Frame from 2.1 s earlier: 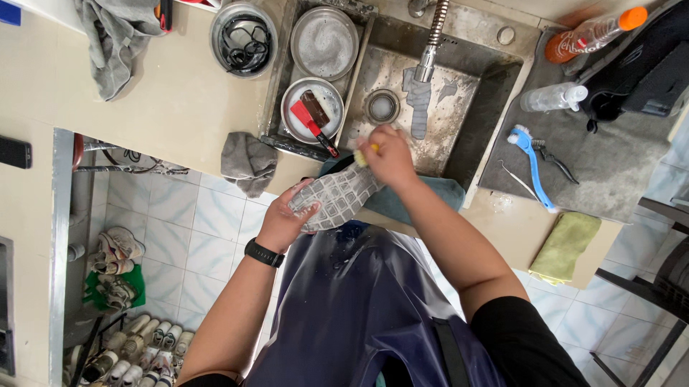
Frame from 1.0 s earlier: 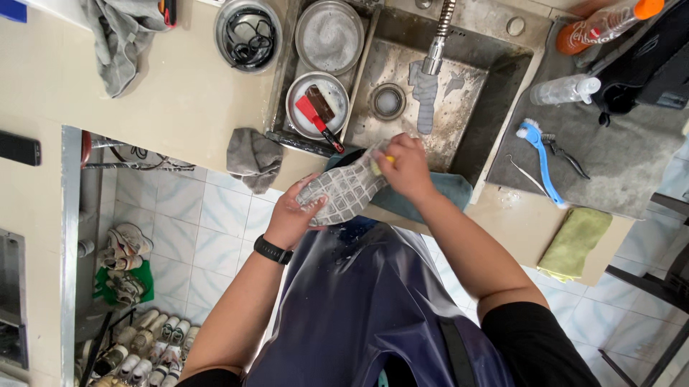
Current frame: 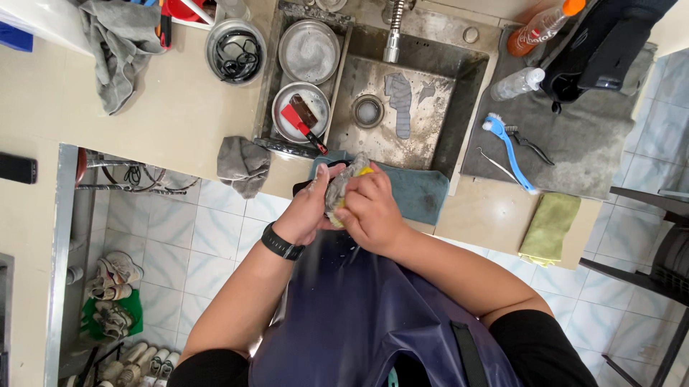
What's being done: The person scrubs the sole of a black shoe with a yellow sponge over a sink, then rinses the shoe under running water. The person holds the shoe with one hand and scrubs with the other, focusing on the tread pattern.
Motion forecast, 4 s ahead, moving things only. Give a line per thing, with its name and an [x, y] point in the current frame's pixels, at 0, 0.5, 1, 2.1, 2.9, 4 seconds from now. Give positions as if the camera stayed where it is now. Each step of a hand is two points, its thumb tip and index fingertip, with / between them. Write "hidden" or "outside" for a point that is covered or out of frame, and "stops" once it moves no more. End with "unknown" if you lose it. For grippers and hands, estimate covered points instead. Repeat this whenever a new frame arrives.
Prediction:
black shoe with grey treaded sole: [340, 188] [337, 193] [326, 174] [328, 191] [330, 179] [308, 155]
yellow scrub brush: [353, 185] [341, 185] [339, 170] [331, 175] [379, 159] [358, 164]
left hand: [325, 163]/[347, 160] [321, 147]/[345, 152] [329, 151]/[350, 159] [305, 145]/[342, 165] [321, 185]/[313, 151] [340, 145]/[355, 142]
right hand: [338, 202]/[355, 204] [331, 179]/[347, 181] [301, 201]/[318, 201] [325, 167]/[335, 175] [382, 145]/[386, 153] [355, 162]/[375, 130]

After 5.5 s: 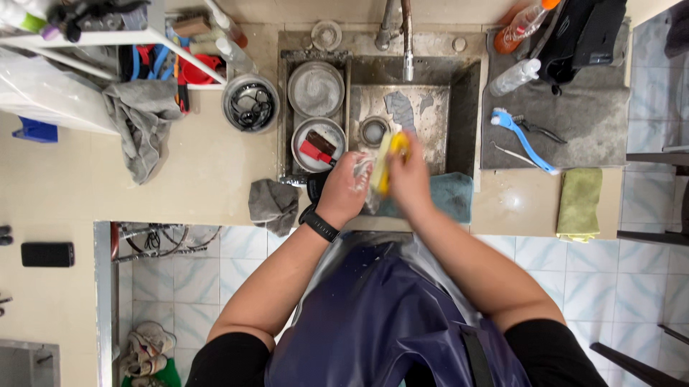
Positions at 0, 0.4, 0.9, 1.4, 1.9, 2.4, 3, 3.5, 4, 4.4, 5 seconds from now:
black shoe with grey treaded sole: [364, 177] [357, 173] [356, 178] [352, 177] [350, 178] [348, 178] [351, 185] [350, 184] [352, 188] [353, 189] [346, 195]
yellow scrub brush: [390, 161] [367, 208] [384, 154] [366, 203] [373, 170] [369, 186] [379, 165] [362, 216] [382, 173] [388, 173] [367, 197]
left hand: [367, 166]/[367, 157] [364, 170]/[359, 155] [362, 173]/[360, 157] [354, 170]/[351, 154] [354, 175]/[350, 158] [351, 174]/[345, 156] [351, 177]/[346, 159] [344, 174]/[338, 159] [345, 179]/[340, 165] [348, 181]/[343, 166] [336, 179]/[351, 163]
right hand: [381, 175]/[391, 151] [368, 190]/[379, 162] [380, 154]/[386, 134] [366, 187]/[377, 163] [368, 166]/[376, 142] [369, 179]/[379, 157] [372, 169]/[382, 150] [363, 199]/[373, 179] [376, 171]/[383, 159] [380, 165]/[388, 149] [357, 213]/[352, 174]

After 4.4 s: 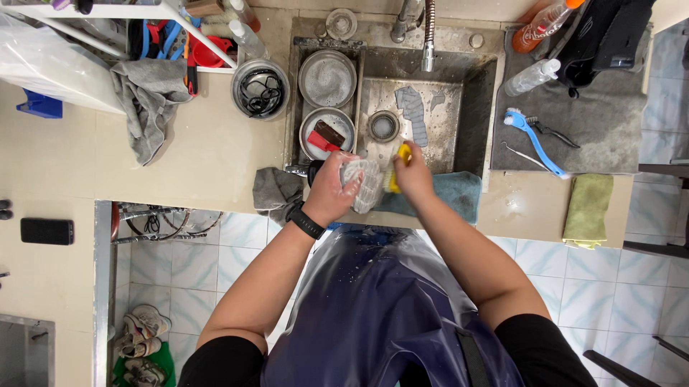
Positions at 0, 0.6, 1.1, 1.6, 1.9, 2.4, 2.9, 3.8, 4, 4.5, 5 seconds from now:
black shoe with grey treaded sole: [364, 181] [356, 186] [344, 177] [343, 174] [341, 174] [351, 193] [356, 186] [375, 188] [368, 193] [377, 183] [379, 184]
yellow scrub brush: [398, 167] [379, 189] [364, 186] [367, 182] [365, 183] [387, 139] [331, 82] [397, 154] [382, 193] [390, 147] [404, 149]
small dark grey cloth: [278, 191] [278, 191] [283, 187] [326, 205] [289, 188] [282, 186] stops
left hand: [359, 172]/[355, 157] [347, 170]/[363, 154] [291, 204]/[276, 182] [324, 223]/[334, 200] [294, 215]/[298, 181] [352, 209]/[340, 183] [338, 205]/[327, 190] [364, 193]/[349, 176] [366, 195]/[350, 180] [364, 190]/[349, 177] [360, 187]/[348, 178]
right hand: [391, 158]/[400, 142] [367, 205]/[364, 165] [371, 194]/[360, 178] [372, 189]/[363, 175] [372, 191]/[364, 178] [384, 134]/[395, 120] [326, 80]/[332, 68] [392, 149]/[399, 146] [378, 184]/[387, 182] [380, 155]/[388, 151] [392, 151]/[400, 153]

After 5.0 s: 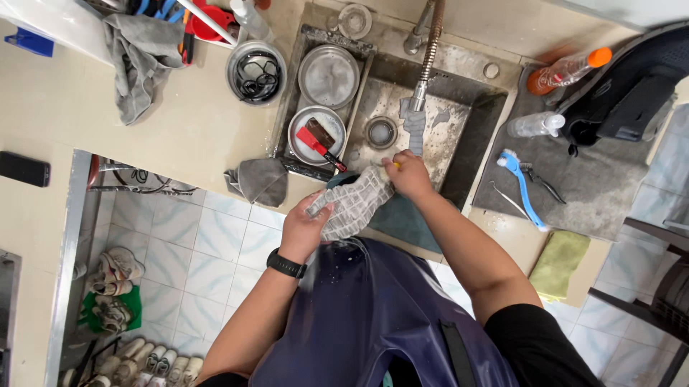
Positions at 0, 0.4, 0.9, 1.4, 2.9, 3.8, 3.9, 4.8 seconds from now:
yellow scrub brush: [392, 167] [397, 171] [380, 199] [367, 215] [392, 162] [371, 162] [379, 162] [390, 170]
left hand: [332, 202]/[324, 189] [333, 197]/[328, 187] [330, 195]/[324, 187] [331, 198]/[323, 188] [336, 219]/[326, 199] [323, 214]/[316, 197] [324, 215]/[317, 199] [310, 196]/[307, 193]
right hand: [378, 166]/[387, 169] [386, 173]/[392, 177] [371, 197]/[377, 198] [361, 208]/[371, 208] [381, 157]/[390, 164] [369, 153]/[375, 159] [369, 153]/[379, 158] [379, 164]/[387, 168]

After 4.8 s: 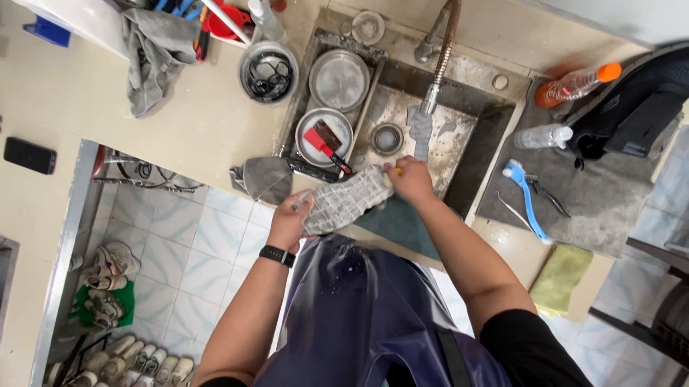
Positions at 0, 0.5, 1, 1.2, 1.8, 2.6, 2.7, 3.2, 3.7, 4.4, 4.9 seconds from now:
black shoe with grey treaded sole: [347, 199] [346, 195] [341, 196] [348, 198] [345, 207] [371, 191] [351, 213] [358, 206] [357, 206] [342, 211] [344, 205]
yellow scrub brush: [393, 172] [394, 158] [373, 178] [379, 177] [372, 182] [361, 191] [362, 193] [369, 201] [376, 209] [371, 178] hidden
left hand: [313, 193]/[309, 191] [312, 194]/[310, 187] [314, 192]/[313, 187] [321, 191]/[319, 185] [339, 188]/[339, 179] [349, 190]/[356, 193] [350, 192]/[357, 195] [349, 203]/[347, 189] [342, 201]/[341, 191] [318, 193]/[343, 193] [328, 212]/[325, 197]
right hand: [382, 166]/[390, 170] [385, 155]/[394, 161] [367, 176]/[374, 178] [372, 175]/[380, 179] [355, 194]/[361, 201] [336, 222]/[339, 227] [345, 194]/[351, 196] [366, 195]/[373, 199] [352, 231]/[362, 235] [336, 213]/[346, 214] [342, 219]/[345, 221]

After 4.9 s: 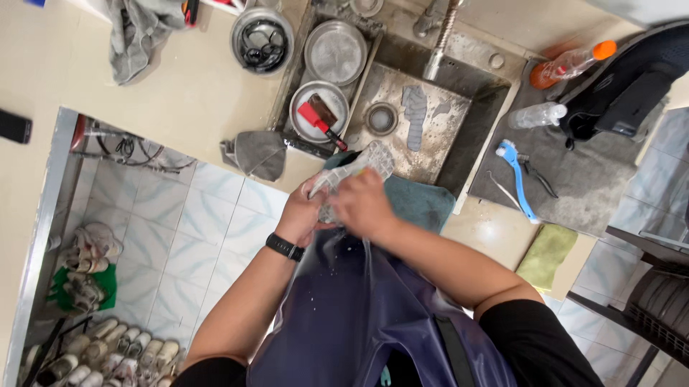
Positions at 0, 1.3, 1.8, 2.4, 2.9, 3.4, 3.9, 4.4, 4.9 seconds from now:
black shoe with grey treaded sole: [342, 181] [348, 179] [341, 183] [345, 182] [353, 180] [353, 176] [351, 173] [346, 170] [348, 162]
yellow scrub brush: hidden [389, 131] [377, 166] [405, 128] [386, 163] [374, 170] [373, 173] [384, 170] [415, 151]
left hand: [326, 187]/[322, 172] [326, 196]/[316, 175] [322, 191]/[312, 172] [322, 193]/[312, 171] [350, 176]/[342, 155] [361, 179]/[353, 159] [340, 138]/[364, 142] [370, 159]/[385, 159] [386, 150]/[393, 143]
right hand: [339, 195]/[341, 198] [384, 126]/[385, 132] [383, 150]/[388, 159] [402, 116]/[413, 128] [383, 165]/[392, 148] [376, 177]/[384, 152] [373, 175]/[386, 150] [376, 177]/[396, 149] [401, 162]/[424, 137]

